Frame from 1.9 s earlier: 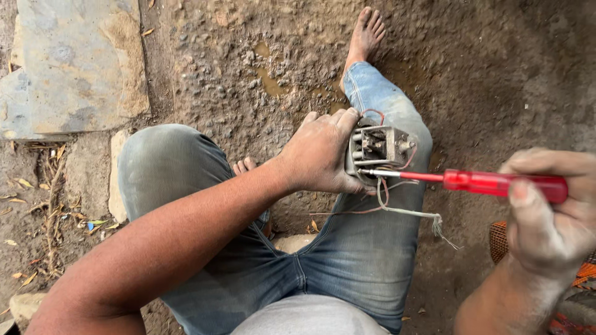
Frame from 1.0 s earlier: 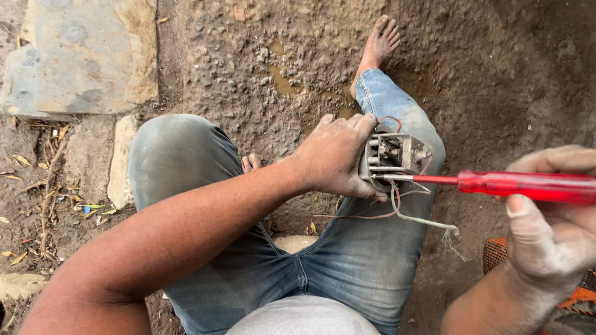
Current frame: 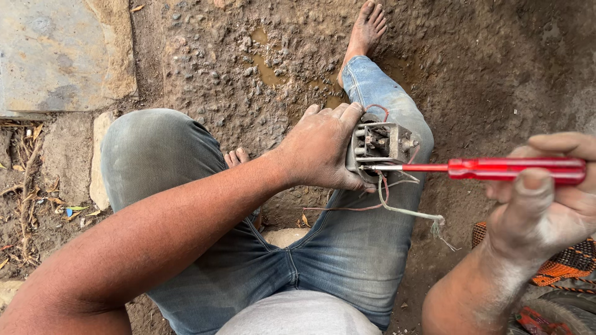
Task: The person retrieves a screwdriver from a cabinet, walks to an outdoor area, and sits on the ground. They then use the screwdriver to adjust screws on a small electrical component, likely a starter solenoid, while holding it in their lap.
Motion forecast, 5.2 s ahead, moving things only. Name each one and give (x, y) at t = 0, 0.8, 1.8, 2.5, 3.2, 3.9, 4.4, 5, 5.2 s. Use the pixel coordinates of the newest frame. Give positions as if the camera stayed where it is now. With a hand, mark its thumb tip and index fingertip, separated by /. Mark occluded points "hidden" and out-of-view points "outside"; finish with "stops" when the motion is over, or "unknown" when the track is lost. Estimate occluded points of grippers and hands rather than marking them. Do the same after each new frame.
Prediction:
small metal electric motor with wires: (380, 148) (381, 152) (372, 155) (375, 153) (377, 153) (368, 158) (353, 151) (357, 144) (358, 143)
red-handled screwdriver: (479, 168) (397, 196) (384, 198) (387, 197) (388, 200) (496, 214) (390, 236) (508, 233) (493, 183)
left hand: (368, 193)/(359, 121) (371, 191)/(356, 121) (363, 193)/(350, 120) (365, 193)/(354, 121) (370, 193)/(354, 122) (352, 190)/(353, 113) (354, 190)/(355, 123) (359, 191)/(349, 114) (362, 187)/(351, 110)
right hand: (525, 170)/(534, 151) (370, 186)/(377, 181) (359, 182)/(368, 179) (365, 183)/(372, 180) (366, 182)/(376, 180) (451, 183)/(459, 190) (382, 232)/(387, 239) outside/(513, 228) (595, 202)/(490, 187)

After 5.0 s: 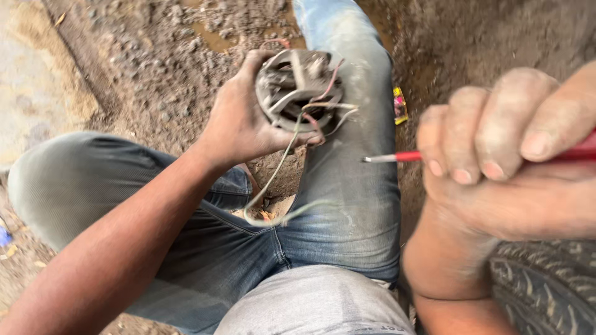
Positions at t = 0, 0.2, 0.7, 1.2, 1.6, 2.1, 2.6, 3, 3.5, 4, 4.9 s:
red-handled screwdriver: (494, 152) (454, 92) (461, 68) (442, 69) (421, 68) (423, 72) (406, 58) (412, 41) (412, 42) (416, 66) (409, 42)
left hand: (316, 145)/(280, 57) (315, 142)/(279, 51) (321, 143)/(284, 49) (322, 142)/(280, 54) (321, 143)/(278, 57) (319, 140)/(284, 52) (315, 136)/(279, 49) (316, 135)/(281, 49) (315, 133)/(281, 52) (314, 133)/(281, 45) (312, 131)/(277, 42)
right hand: outside/(498, 143) outside/(450, 100) outside/(457, 71) (562, 42)/(460, 76) (487, 49)/(447, 78) outside/(461, 42) outside/(470, 23) outside outside/(458, 2) outside/(452, 54) outside

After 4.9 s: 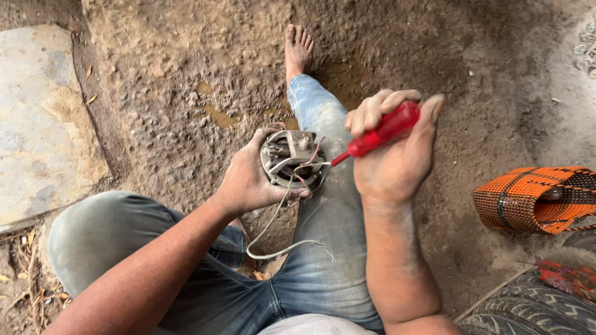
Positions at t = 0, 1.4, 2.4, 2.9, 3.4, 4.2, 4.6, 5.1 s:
small metal electric motor with wires: (292, 160) (294, 157) (294, 158) (295, 156) (294, 150) (293, 141) (285, 171) (282, 175)
red-handled screwdriver: (372, 139) (380, 138) (383, 129) (384, 127) (404, 152) (343, 151) (409, 163) (383, 226)
left hand: (307, 197)/(279, 131) (308, 197)/(280, 131) (309, 196)/(280, 130) (309, 196)/(281, 131) (312, 189)/(280, 128) (312, 184)/(275, 113) (289, 204)/(264, 141) (290, 216)/(272, 142)
right hand: (449, 103)/(390, 114) (453, 116)/(385, 119) (446, 117)/(385, 121) (447, 118)/(387, 108) (366, 148)/(366, 153) (325, 153)/(337, 146) (388, 168)/(392, 172) (373, 223)/(381, 230)

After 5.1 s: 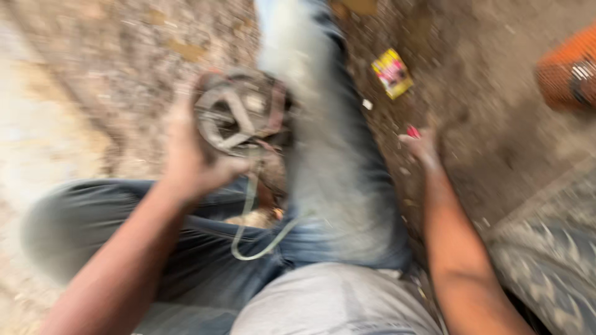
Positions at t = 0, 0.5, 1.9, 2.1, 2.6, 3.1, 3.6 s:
small metal electric motor with wires: (240, 114) (279, 132) (275, 128) (272, 127) (268, 127) (273, 141) (270, 129)
red-handled screwdriver: (413, 133) (521, 92) (390, 82) (371, 108) (399, 70) (412, 103) (398, 77)
left hand: (267, 162)/(212, 71) (294, 162)/(252, 87) (286, 152)/(242, 78) (285, 151)/(241, 77) (280, 154)/(232, 77) (283, 166)/(247, 86) (270, 149)/(252, 81)
right hand: (400, 132)/(411, 138) outside/(486, 110) (566, 150)/(411, 110) (492, 152)/(390, 114) (561, 75)/(441, 92) (539, 139)/(476, 115) (481, 74)/(445, 86)

